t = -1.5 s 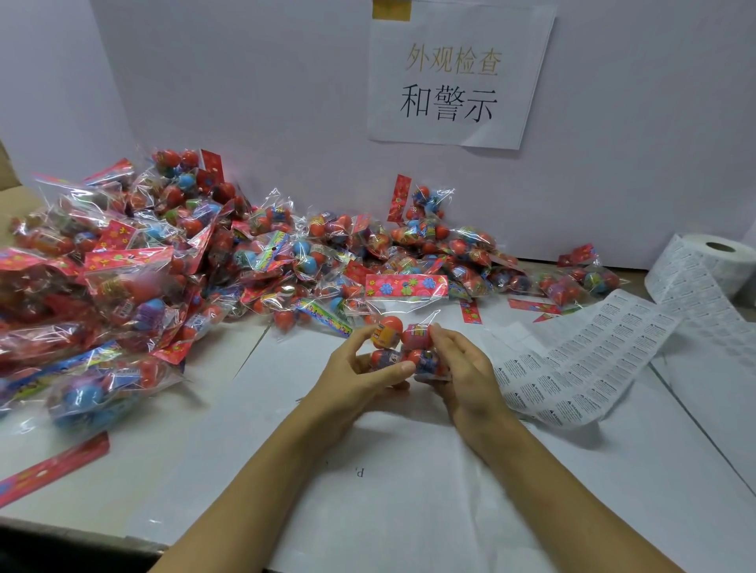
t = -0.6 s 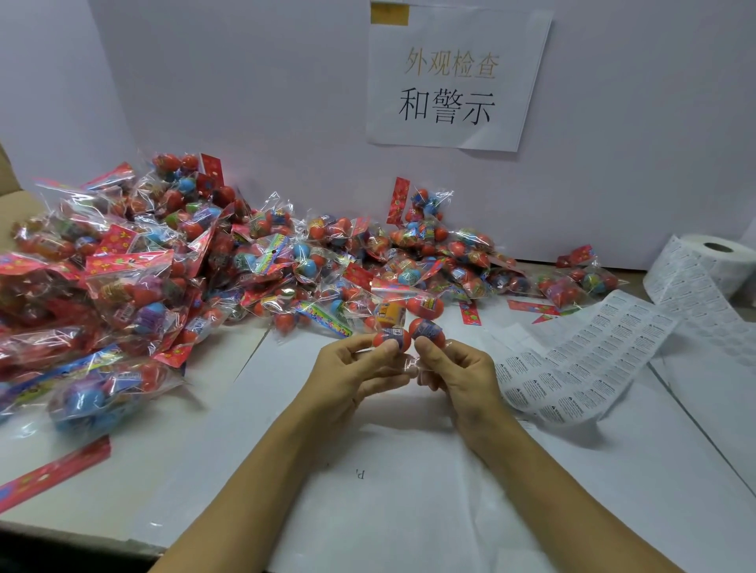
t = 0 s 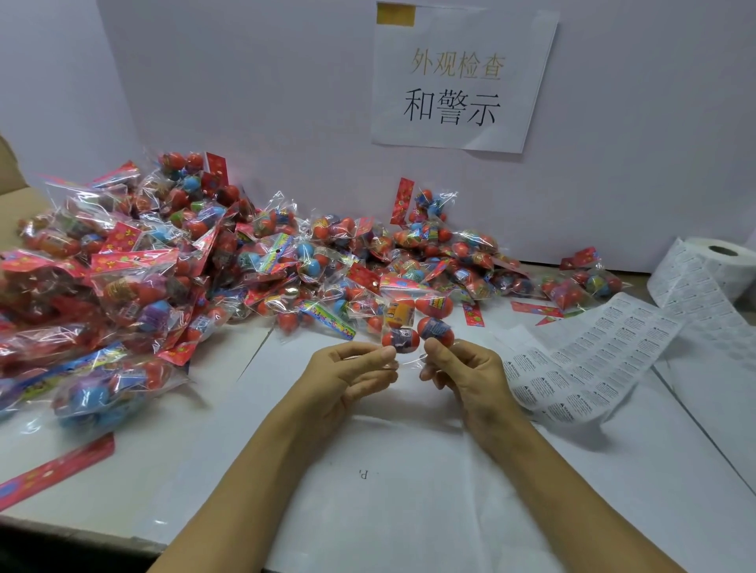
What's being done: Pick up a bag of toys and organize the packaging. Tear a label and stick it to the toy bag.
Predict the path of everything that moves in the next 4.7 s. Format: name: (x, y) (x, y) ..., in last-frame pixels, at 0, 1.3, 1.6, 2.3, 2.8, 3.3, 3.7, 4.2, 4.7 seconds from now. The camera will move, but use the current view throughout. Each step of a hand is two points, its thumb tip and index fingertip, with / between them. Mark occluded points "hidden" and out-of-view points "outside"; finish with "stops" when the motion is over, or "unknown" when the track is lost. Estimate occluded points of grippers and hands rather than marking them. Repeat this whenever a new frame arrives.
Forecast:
clear bag of toy eggs with red header: (413, 320) (404, 311) (399, 310) (434, 338) (412, 359) (406, 379) (406, 378) (397, 369) (377, 353)
left hand: (395, 352)/(395, 353) (372, 339)/(373, 343) (372, 341)/(366, 344) (423, 367)/(419, 355) (401, 342)/(401, 339) (395, 362)/(392, 366) (403, 356)/(386, 337) (428, 377)/(424, 358) (486, 477)/(489, 424)
right hand: (425, 343)/(419, 359) (423, 342)/(426, 345) (428, 342)/(423, 342) (417, 345)/(416, 341) (412, 341)/(404, 345) (412, 352)/(404, 367) (414, 350)/(408, 366) (474, 309)/(441, 313) (570, 290)/(497, 284)

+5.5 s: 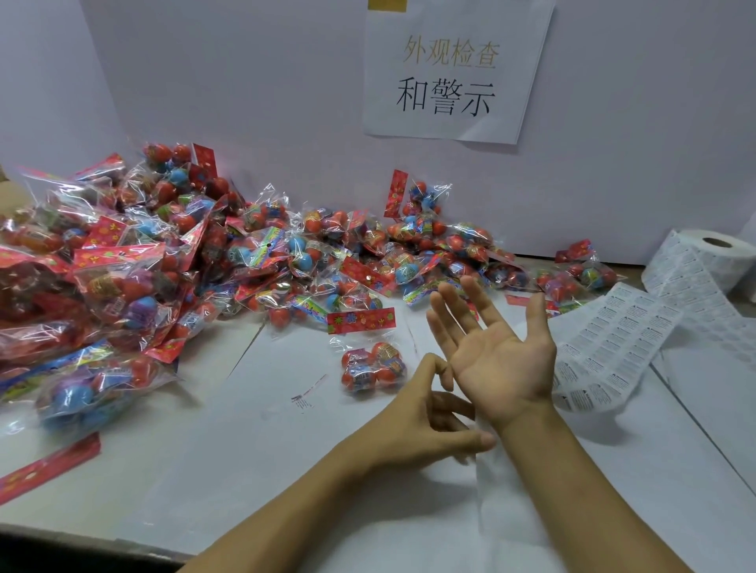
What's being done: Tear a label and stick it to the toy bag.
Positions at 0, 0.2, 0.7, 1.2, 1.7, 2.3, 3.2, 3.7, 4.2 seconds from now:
long white strip of labels: (585, 365) (577, 367) (508, 394) (493, 423) (491, 423) (495, 421) (489, 421) (476, 409) (476, 409)
small white label sticker: hidden hidden hidden hidden hidden (439, 374) (442, 351) (417, 345) (441, 307)
left hand: (482, 435)/(447, 391) (486, 438)/(461, 391) (426, 395)/(406, 363) (426, 403)/(432, 373) (444, 386)/(420, 366) (437, 388)/(420, 346) (439, 363)/(443, 377) (413, 337)/(426, 372) (370, 351)/(342, 355)
right hand: (531, 289)/(459, 285) (525, 289)/(453, 286) (554, 283)/(516, 293) (438, 368)/(446, 374) (438, 372)/(443, 377) (434, 376)/(443, 377) (447, 343)/(450, 348) (425, 356)/(429, 359) (432, 347)/(441, 315)

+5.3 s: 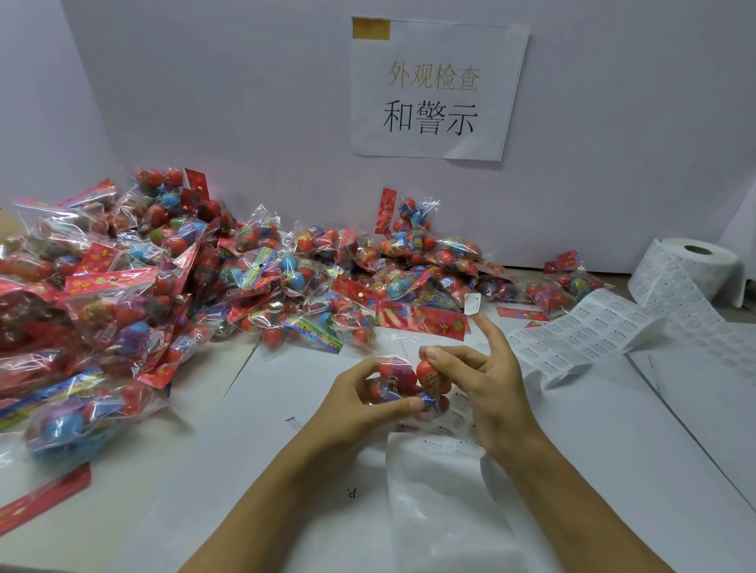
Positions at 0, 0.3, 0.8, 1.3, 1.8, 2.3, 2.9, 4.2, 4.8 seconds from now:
clear bag of toy eggs with red header: (409, 369) (379, 341) (378, 332) (379, 333) (378, 332) (379, 334) (380, 338) (409, 358) (448, 323)
small white label sticker: (472, 304) (454, 322) (409, 365) (408, 366) (406, 366) (405, 367) (402, 373) (432, 393) (451, 354)
left hand: (426, 403)/(416, 364) (403, 372)/(386, 337) (410, 378)/(407, 352) (410, 375)/(408, 350) (405, 373)/(403, 347) (394, 362)/(401, 350) (390, 362)/(386, 321) (407, 395)/(388, 309) (453, 480)/(478, 441)
right hand: (429, 349)/(467, 307) (455, 331)/(454, 325) (416, 363)/(416, 370) (414, 364)/(415, 372) (413, 364)/(416, 366) (418, 351)/(421, 357) (413, 362)/(412, 363) (424, 350)/(429, 335) (461, 320)/(461, 321)

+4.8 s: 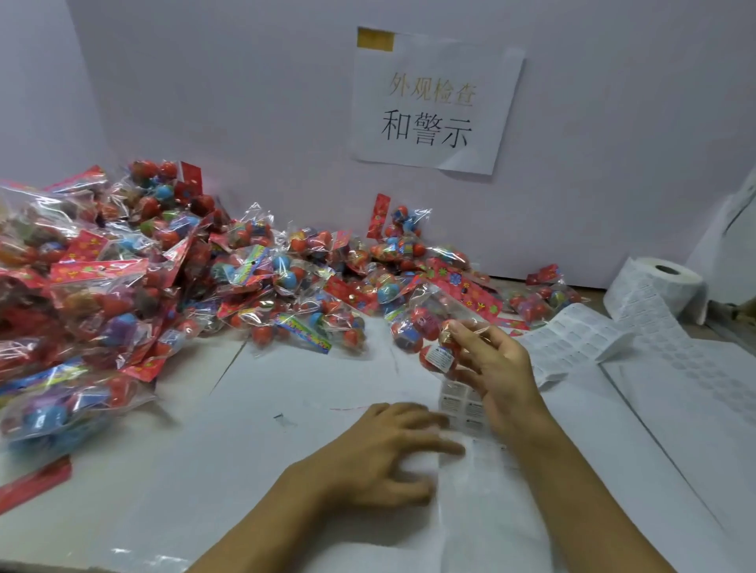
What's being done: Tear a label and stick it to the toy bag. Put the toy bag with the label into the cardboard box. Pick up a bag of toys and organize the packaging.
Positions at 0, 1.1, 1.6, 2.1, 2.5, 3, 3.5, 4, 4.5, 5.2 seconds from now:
clear bag of toy eggs with red header: (343, 323) (343, 323) (343, 323) (343, 323) (347, 326) (355, 342) (381, 333) (387, 327) (377, 334) (361, 377)
long white strip of labels: (470, 411) hidden (441, 402) (454, 394) (499, 384) stops

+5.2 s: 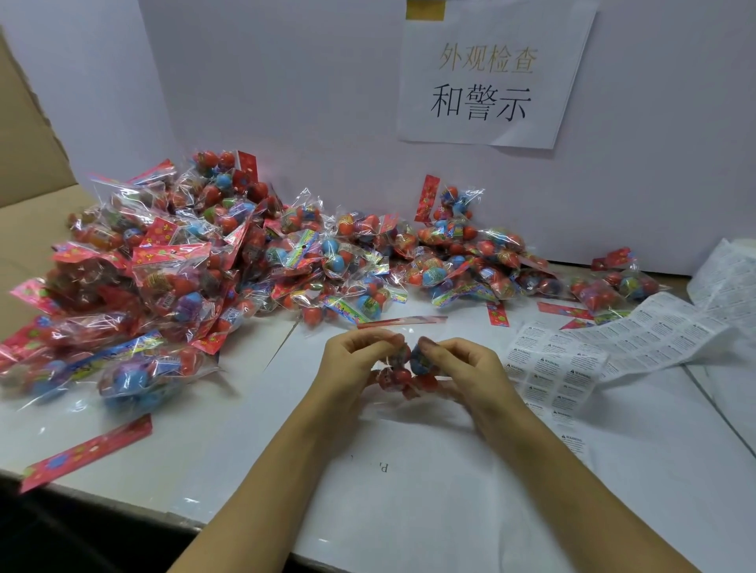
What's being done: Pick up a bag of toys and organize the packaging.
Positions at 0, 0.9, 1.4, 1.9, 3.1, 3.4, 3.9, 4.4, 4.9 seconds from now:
clear bag of toy eggs with red header: (406, 360) (422, 364) (424, 351) (414, 337) (415, 353) (418, 351) (433, 342) (420, 317) (420, 313)
left hand: (398, 344)/(406, 341) (418, 352)/(421, 359) (407, 339)/(415, 346) (403, 327)/(410, 331) (406, 342)/(413, 340) (410, 339)/(414, 340) (433, 362)/(426, 361) (415, 338)/(419, 333) (418, 351)/(419, 334)
right hand: (419, 341)/(415, 357) (426, 344)/(443, 357) (437, 327)/(434, 340) (419, 338)/(423, 333) (428, 338)/(418, 341) (430, 339)/(421, 340) (445, 325)/(435, 336) (423, 334)/(413, 352) (423, 342)/(418, 356)

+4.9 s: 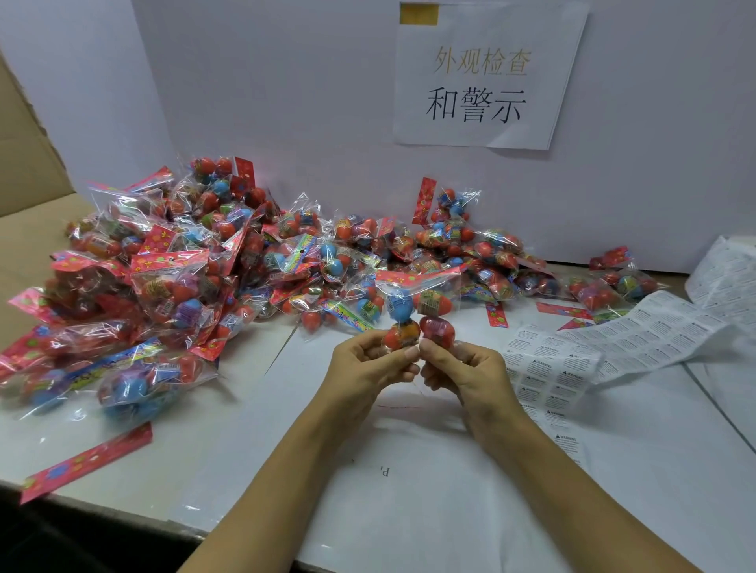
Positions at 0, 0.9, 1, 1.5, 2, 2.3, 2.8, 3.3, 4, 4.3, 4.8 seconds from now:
clear bag of toy eggs with red header: (418, 315) (412, 316) (411, 316) (409, 312) (405, 301) (409, 299) (413, 300) (417, 310) (421, 319) (434, 341) (416, 375)
left hand: (417, 354)/(418, 337) (404, 364)/(409, 353) (401, 364)/(409, 354) (394, 360)/(402, 353) (383, 349)/(390, 343) (384, 340)/(389, 337) (386, 342)/(388, 339) (385, 350)/(374, 348) (394, 346)/(387, 329) (420, 353)/(415, 361) (419, 354)/(417, 362)
right hand: (422, 345)/(417, 359) (421, 346)/(415, 359) (419, 347)/(413, 355) (427, 349)/(423, 349) (430, 336)/(423, 339) (435, 333)/(438, 332) (438, 333)/(448, 334) (441, 333)/(463, 344) (426, 337)/(422, 337) (433, 336)/(427, 342) (421, 342)/(411, 361)

